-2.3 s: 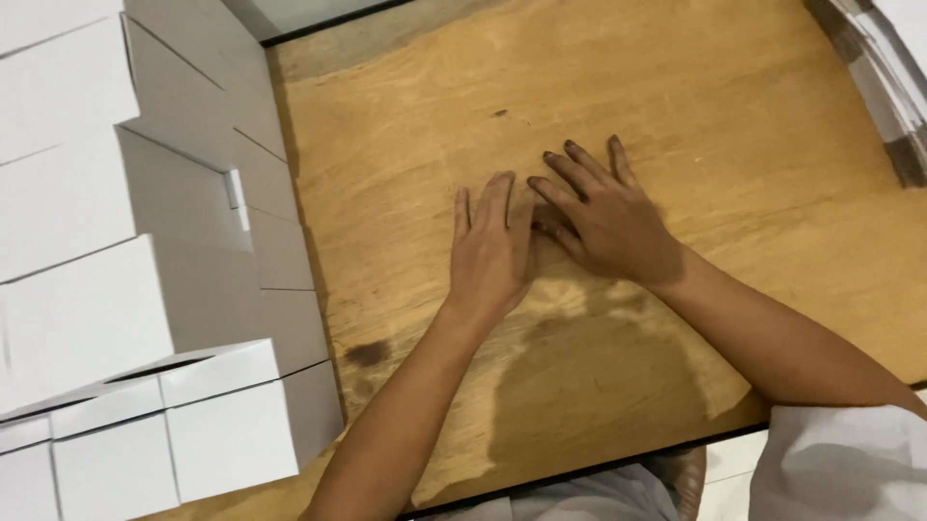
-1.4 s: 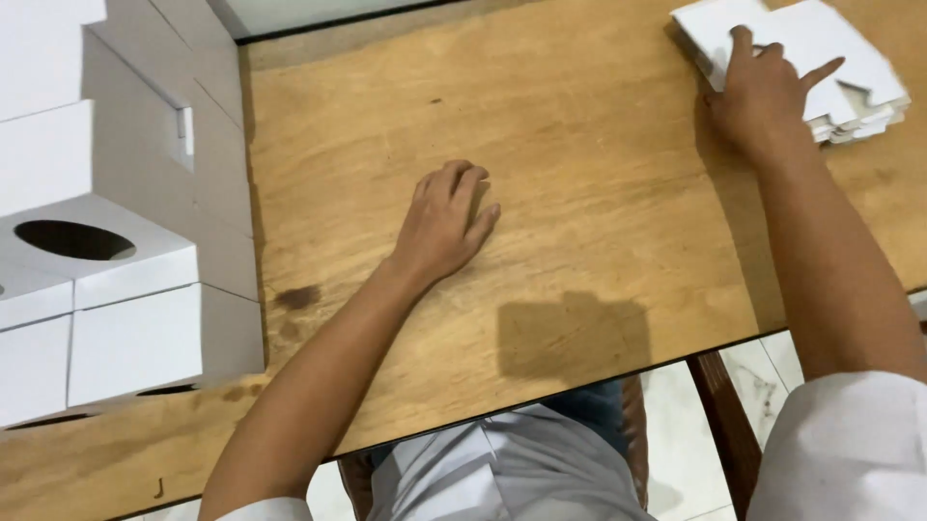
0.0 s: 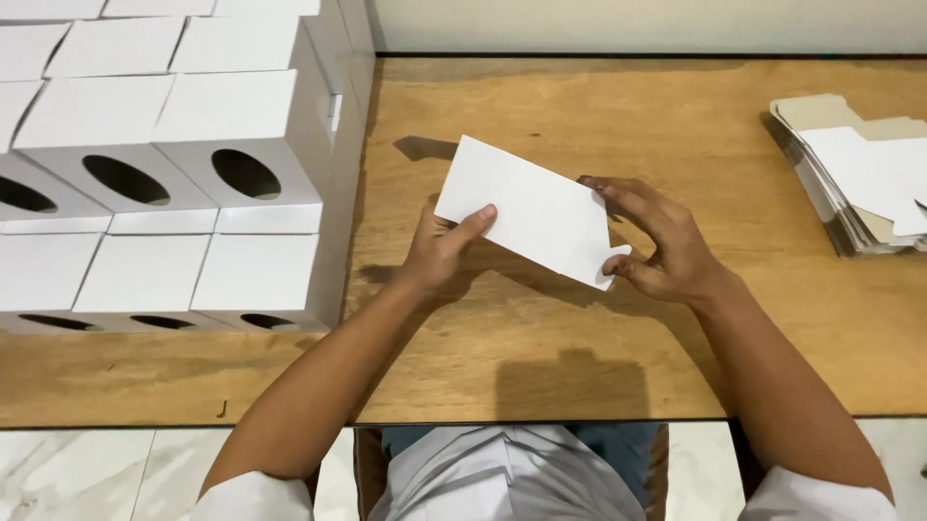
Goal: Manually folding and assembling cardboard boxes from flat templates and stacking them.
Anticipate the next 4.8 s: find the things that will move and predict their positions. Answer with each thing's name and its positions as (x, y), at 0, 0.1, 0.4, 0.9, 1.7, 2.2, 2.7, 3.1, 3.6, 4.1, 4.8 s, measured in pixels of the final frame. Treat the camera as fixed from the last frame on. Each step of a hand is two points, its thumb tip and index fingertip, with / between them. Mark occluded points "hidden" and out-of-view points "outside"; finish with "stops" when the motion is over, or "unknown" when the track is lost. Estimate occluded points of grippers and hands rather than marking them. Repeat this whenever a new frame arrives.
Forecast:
white cardboard box with oval window: (530, 211) (533, 207) (545, 215) (591, 181) (528, 219) (545, 222) (570, 188) (520, 215) (527, 225) (551, 229) (531, 197)
left hand: (493, 207)/(504, 197) (483, 202)/(492, 185) (472, 196)/(485, 174) (522, 238)/(458, 164) (514, 241)/(539, 197) (543, 272)/(544, 214) (544, 243)/(499, 169) (509, 229)/(487, 186) (520, 234)/(482, 198) (541, 246)/(518, 206) (495, 211)/(473, 182)
right hand: (597, 270)/(596, 186) (619, 284)/(603, 179) (610, 232)/(602, 175) (653, 193)/(633, 198) (553, 334)/(554, 231) (565, 235)/(577, 193) (580, 215)/(650, 161) (549, 234)/(587, 224) (548, 263)/(540, 217) (571, 234)/(572, 181) (549, 270)/(585, 167)

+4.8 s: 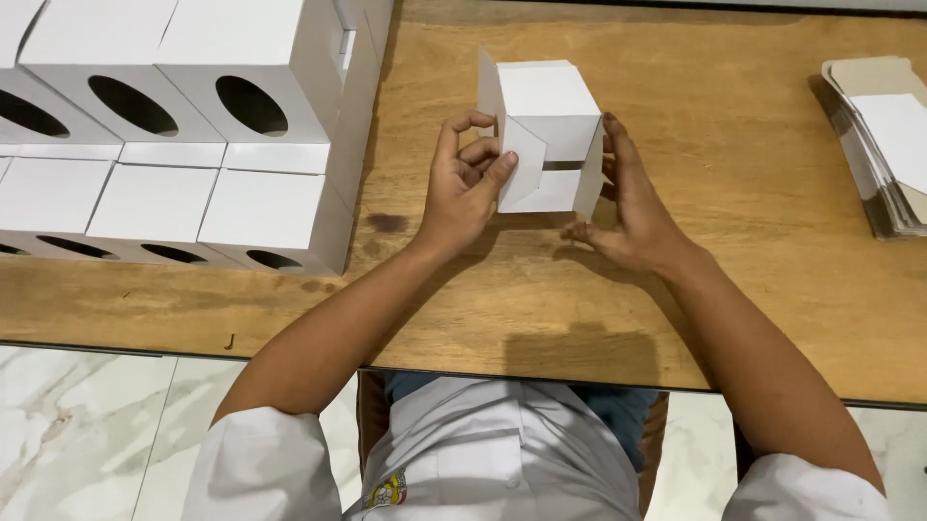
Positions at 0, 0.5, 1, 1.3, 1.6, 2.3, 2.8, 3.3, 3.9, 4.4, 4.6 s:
white cardboard box with oval window: (545, 137) (540, 135) (550, 145) (550, 138) (547, 149) (537, 154) (534, 165) (535, 166) (526, 209) (534, 179) (549, 168)
left hand: (507, 157)/(487, 125) (530, 182)/(512, 146) (534, 191)/(518, 154) (535, 189)/(515, 151) (539, 202)/(522, 165) (543, 212)/(511, 195) (548, 207)/(518, 204) (550, 209)/(521, 207) (486, 160)/(518, 150) (452, 108)/(457, 116) (530, 190)/(507, 160)
right hand: (559, 224)/(608, 113) (582, 185)/(596, 167) (566, 191)/(608, 166) (582, 177)/(581, 162) (572, 182)/(601, 146) (578, 183)/(590, 152) (570, 185)/(565, 187) (560, 198)/(558, 197) (606, 201)/(587, 178) (590, 182)/(592, 175) (597, 163)/(604, 161)

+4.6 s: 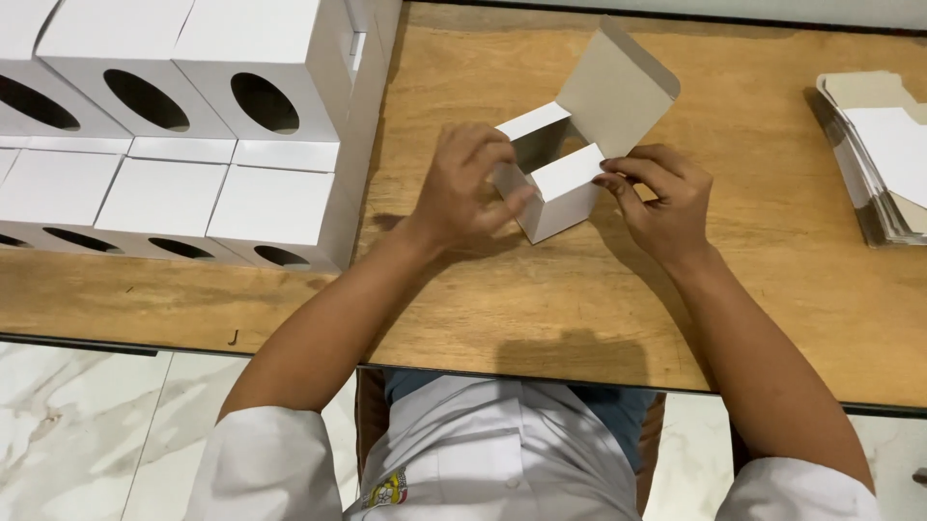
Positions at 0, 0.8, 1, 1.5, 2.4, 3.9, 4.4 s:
white cardboard box with oval window: (553, 171) (557, 162) (568, 172) (565, 183) (557, 207) (572, 185) (418, 173)
left hand: (535, 192)/(513, 162) (557, 207)/(550, 195) (565, 212)/(556, 184) (539, 175)/(521, 138) (549, 247)/(531, 138) (543, 195)/(549, 162) (385, 208)/(374, 167)
right hand: (600, 167)/(607, 165) (593, 172)/(593, 163) (610, 159)/(615, 151) (627, 167)/(643, 159) (557, 241)/(564, 206) (599, 222)/(591, 175) (474, 242)/(460, 173)

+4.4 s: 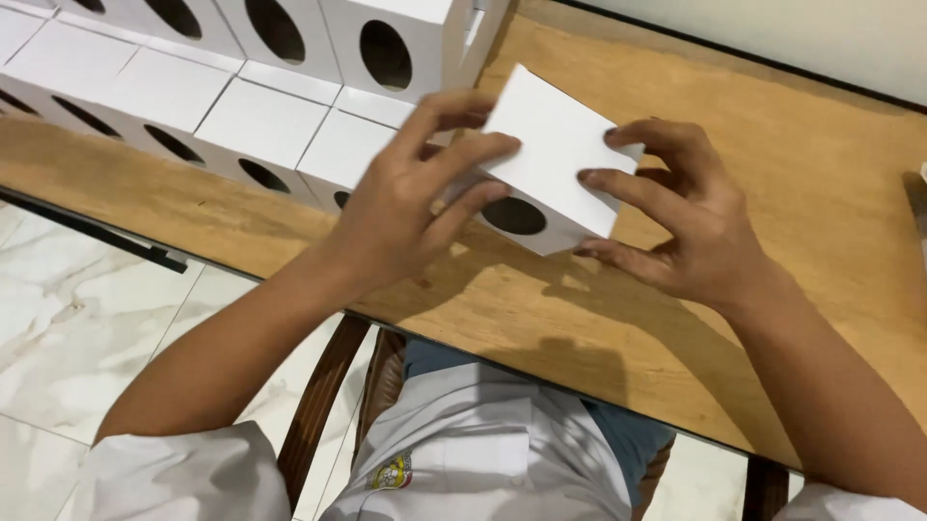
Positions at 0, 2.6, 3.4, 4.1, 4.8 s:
white cardboard box with oval window: (550, 162) outside hidden hidden hidden
white cardboard box with oval window: outside outside outside outside (721, 176)
right hand: (581, 243)/(590, 172) outside (683, 235)/(696, 210) outside (823, 201)/(861, 164)

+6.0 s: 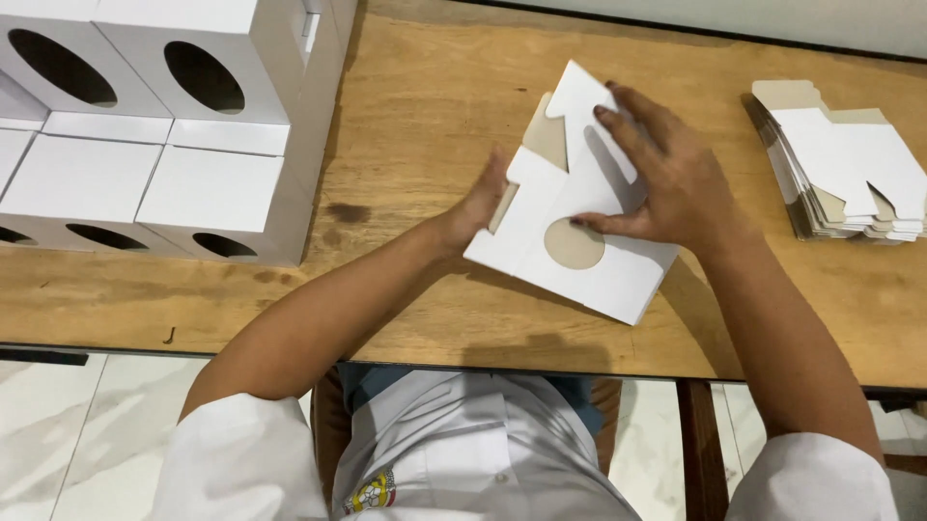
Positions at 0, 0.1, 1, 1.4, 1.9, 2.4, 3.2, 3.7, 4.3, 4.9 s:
white cardboard box with oval window: (577, 205) (582, 180) (578, 134) (589, 139) (553, 133) (561, 188) (568, 186) (563, 181) (558, 136) (543, 137)
left hand: (498, 155)/(582, 187) (459, 124)/(580, 150) (555, 183)/(520, 84) (543, 186)/(518, 123) (515, 142)/(509, 125) (529, 160)/(551, 135) (545, 183)/(542, 126) (548, 177)/(537, 124) (542, 159)/(505, 117) (556, 187)/(528, 136)
right hand: (577, 222)/(603, 110) (588, 186)/(653, 68) (577, 208)/(666, 168) (622, 180)/(690, 165) (577, 230)/(560, 192) (581, 207)/(590, 151) (601, 180)/(647, 119) (627, 164)/(609, 136) (603, 165)/(629, 120) (576, 181)/(593, 150)

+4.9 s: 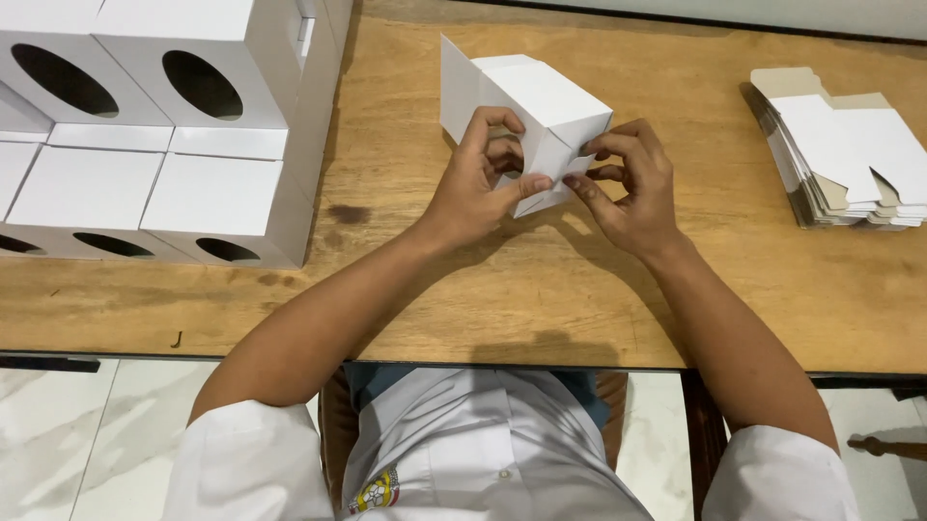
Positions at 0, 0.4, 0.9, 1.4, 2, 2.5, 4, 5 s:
white cardboard box with oval window: (536, 130) (536, 128) (552, 121) (553, 136) (537, 128) (529, 147) (529, 199) (525, 160)
left hand: (552, 180)/(522, 130) (546, 181)/(521, 135) (547, 182)/(521, 147) (550, 201)/(534, 169) (530, 195)/(502, 181) (543, 192)/(509, 194) (495, 120)/(501, 144) (548, 194)/(525, 190)
right hand: (572, 173)/(589, 141) (568, 176)/(599, 139) (575, 178)/(637, 110) (578, 176)/(615, 129) (567, 183)/(578, 155) (563, 172)/(567, 167) (568, 227)/(555, 183) (564, 167)/(562, 165)

